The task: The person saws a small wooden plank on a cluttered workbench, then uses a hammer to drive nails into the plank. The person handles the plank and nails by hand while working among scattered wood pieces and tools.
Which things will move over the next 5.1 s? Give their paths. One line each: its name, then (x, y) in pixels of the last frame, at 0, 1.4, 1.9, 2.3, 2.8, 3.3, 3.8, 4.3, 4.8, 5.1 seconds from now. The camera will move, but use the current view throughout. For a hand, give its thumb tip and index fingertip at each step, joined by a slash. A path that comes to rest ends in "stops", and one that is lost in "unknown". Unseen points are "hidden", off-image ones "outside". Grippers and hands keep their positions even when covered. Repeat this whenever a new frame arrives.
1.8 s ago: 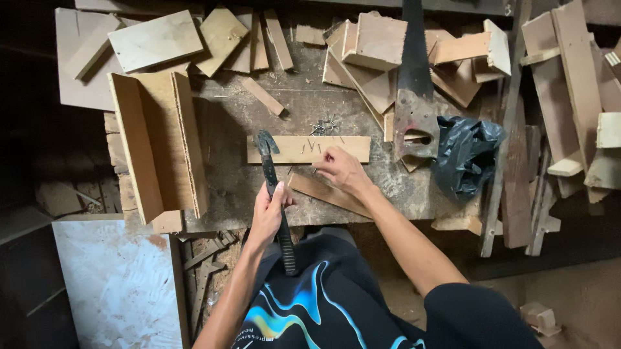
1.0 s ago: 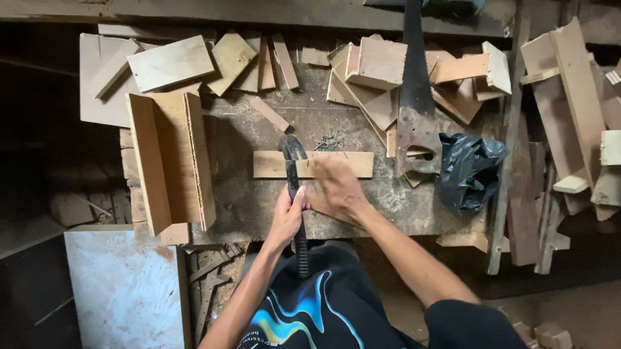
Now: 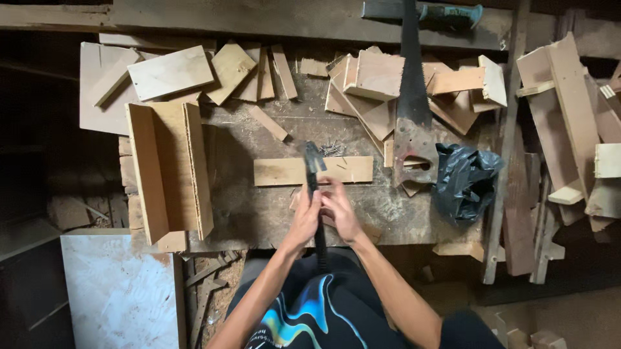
claw hammer with black handle: (315, 197) (353, 187) (339, 190) (340, 194) (339, 195) (338, 195) (324, 195) (299, 194) (290, 200) (290, 202)
small narrow wooden block: (268, 123) (275, 173) (276, 164) (275, 164) (272, 168) stops
small metal nail: hidden hidden hidden hidden hidden hidden (252, 180) (256, 168) stops
left hand: (317, 192)/(320, 184) (271, 177)/(271, 168) (271, 173)/(273, 159) (271, 172)/(273, 156) (280, 189)/(277, 183) (292, 196)/(288, 192) (259, 181)/(255, 178) (261, 174)/(256, 170) (257, 170)/(256, 165) (260, 168)/(257, 164)
right hand: (326, 198)/(322, 182) (353, 200)/(356, 196) (339, 204)/(343, 200) (340, 205)/(343, 201) (337, 205)/(343, 200) (336, 207)/(341, 201) (322, 205)/(327, 197) (297, 204)/(300, 201) (284, 205)/(285, 204) (284, 205)/(287, 210)

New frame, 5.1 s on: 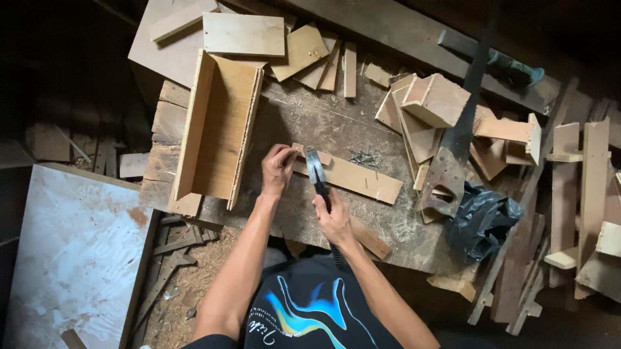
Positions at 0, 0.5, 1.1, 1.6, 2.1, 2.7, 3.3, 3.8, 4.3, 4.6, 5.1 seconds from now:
left hand: (295, 153)/(295, 149) (298, 154)/(297, 149) (299, 157)/(298, 151) (299, 157)/(297, 154) (299, 155)/(300, 154) (303, 156)/(303, 150) (302, 157)/(300, 152) (302, 157)/(302, 152) (304, 167)/(295, 142) (303, 158)/(302, 150) (301, 157)/(299, 152)
right hand: (317, 196)/(316, 201) (323, 193)/(318, 204) (320, 193)/(320, 200) (318, 193)/(317, 198) (317, 194)/(319, 201) (323, 197)/(321, 204) (317, 196)/(317, 196) (320, 197)/(320, 205) (331, 206)/(331, 215) (323, 196)/(323, 200) (314, 195)/(315, 195)

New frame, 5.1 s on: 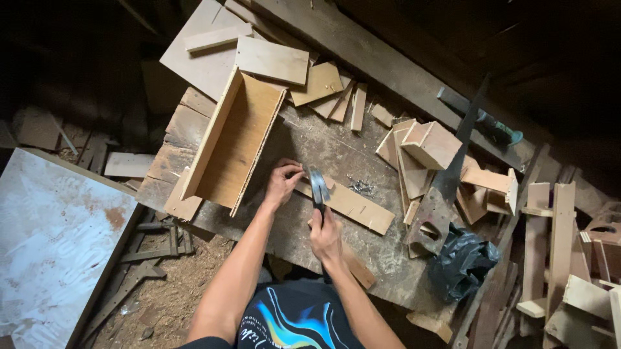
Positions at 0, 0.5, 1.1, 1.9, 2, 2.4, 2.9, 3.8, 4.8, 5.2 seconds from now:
right hand: (315, 209)/(315, 210) (315, 210)/(314, 207) (320, 213)/(319, 213) (323, 215)/(321, 218) (318, 214)/(317, 218) (315, 216)/(314, 219) (314, 214)/(310, 217) (320, 213)/(317, 215) (322, 210)/(321, 219) (331, 212)/(328, 219)

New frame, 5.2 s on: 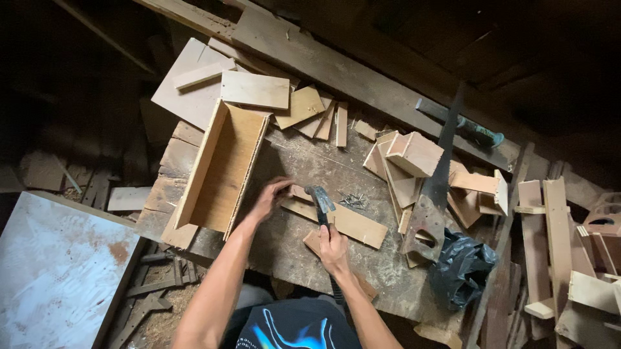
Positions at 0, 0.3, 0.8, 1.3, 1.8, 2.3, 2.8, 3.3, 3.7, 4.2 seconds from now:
claw hammer with black handle: (324, 226) (317, 222) (316, 225) (314, 225) (313, 225) (321, 226) (311, 222) (317, 226) (312, 221) (320, 229)
right hand: (324, 226)/(323, 233) (317, 226)/(318, 232) (312, 224)/(311, 231) (313, 230)/(311, 233) (313, 230)/(313, 230) (317, 228)/(317, 226) (312, 230)/(312, 230) (313, 230)/(312, 233) (313, 230)/(312, 234) (315, 229)/(316, 220)

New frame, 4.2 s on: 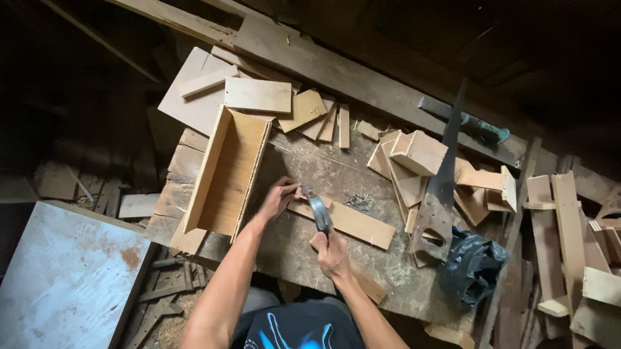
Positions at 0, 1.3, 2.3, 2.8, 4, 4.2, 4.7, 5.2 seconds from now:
right hand: (319, 230)/(320, 221) (321, 231)/(322, 231) (320, 232)/(320, 235) (321, 228)/(324, 232) (322, 228)/(323, 228) (322, 226)/(324, 230) (322, 231)/(321, 231) (320, 230)/(320, 227)

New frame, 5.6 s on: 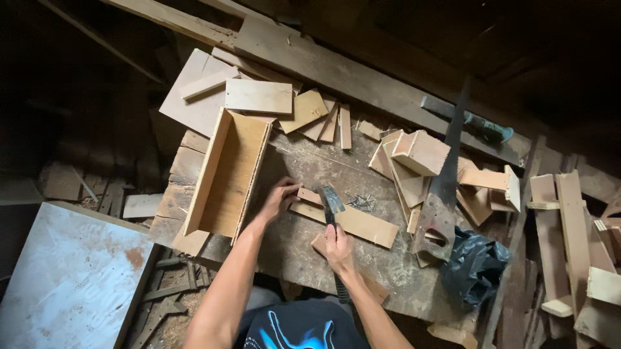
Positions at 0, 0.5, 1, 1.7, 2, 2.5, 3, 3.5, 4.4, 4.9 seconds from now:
claw hammer with black handle: (331, 226) (322, 225) (320, 225) (323, 226) (321, 225) (316, 222) (317, 224) (358, 227) stops
left hand: (299, 201)/(303, 185) (292, 188)/(303, 187) (295, 194)/(303, 187) (296, 200)/(302, 187) (297, 199)/(303, 186) (295, 200)/(301, 186) (293, 199)/(297, 187) (295, 196)/(300, 186) (315, 215)/(312, 210) (332, 227)/(328, 227)
right hand: (330, 228)/(329, 234) (319, 227)/(320, 234) (319, 230)/(318, 233) (319, 227)/(318, 231) (318, 225)/(316, 228) (316, 228)/(316, 232) (316, 227)/(317, 232) (359, 222)/(351, 231) (361, 227)/(352, 237) (361, 232)/(352, 243)

